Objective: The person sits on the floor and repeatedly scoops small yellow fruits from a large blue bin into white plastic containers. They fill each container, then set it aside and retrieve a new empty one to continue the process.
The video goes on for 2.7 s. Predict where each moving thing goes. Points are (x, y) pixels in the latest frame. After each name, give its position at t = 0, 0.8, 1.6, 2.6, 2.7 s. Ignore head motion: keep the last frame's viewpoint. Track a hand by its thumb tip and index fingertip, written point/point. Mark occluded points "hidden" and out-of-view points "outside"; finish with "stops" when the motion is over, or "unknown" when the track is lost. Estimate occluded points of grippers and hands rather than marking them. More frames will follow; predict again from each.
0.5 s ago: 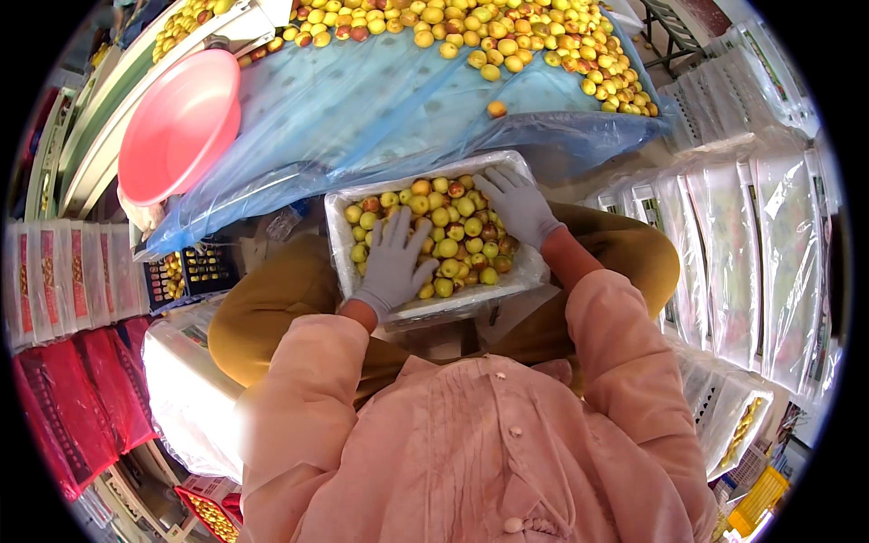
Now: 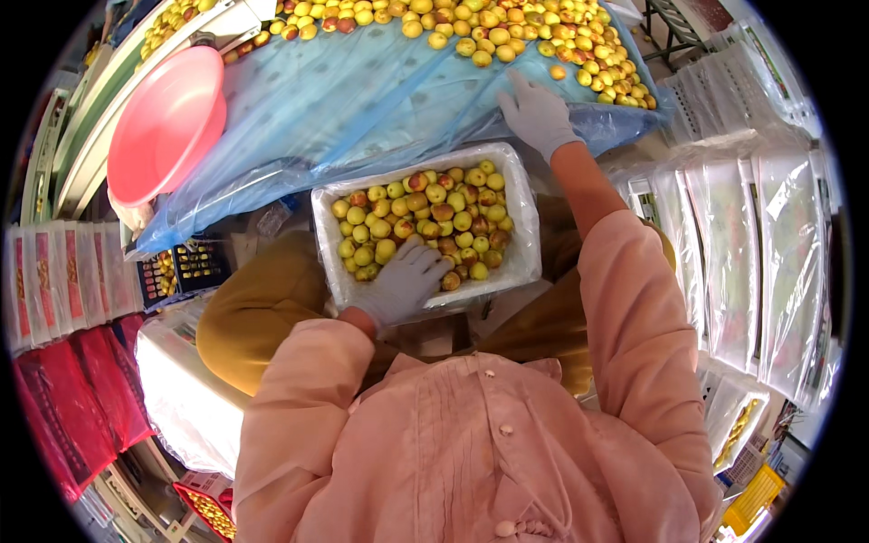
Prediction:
left hand: (432, 289)/(444, 268) (359, 250)/(337, 210) (337, 243)/(328, 231) (360, 293)/(349, 294) (358, 292)/(349, 293)
right hand: (496, 95)/(500, 69) (452, 246)/(445, 212) (517, 215)/(526, 211) (416, 193)/(404, 174) (416, 193)/(404, 174)

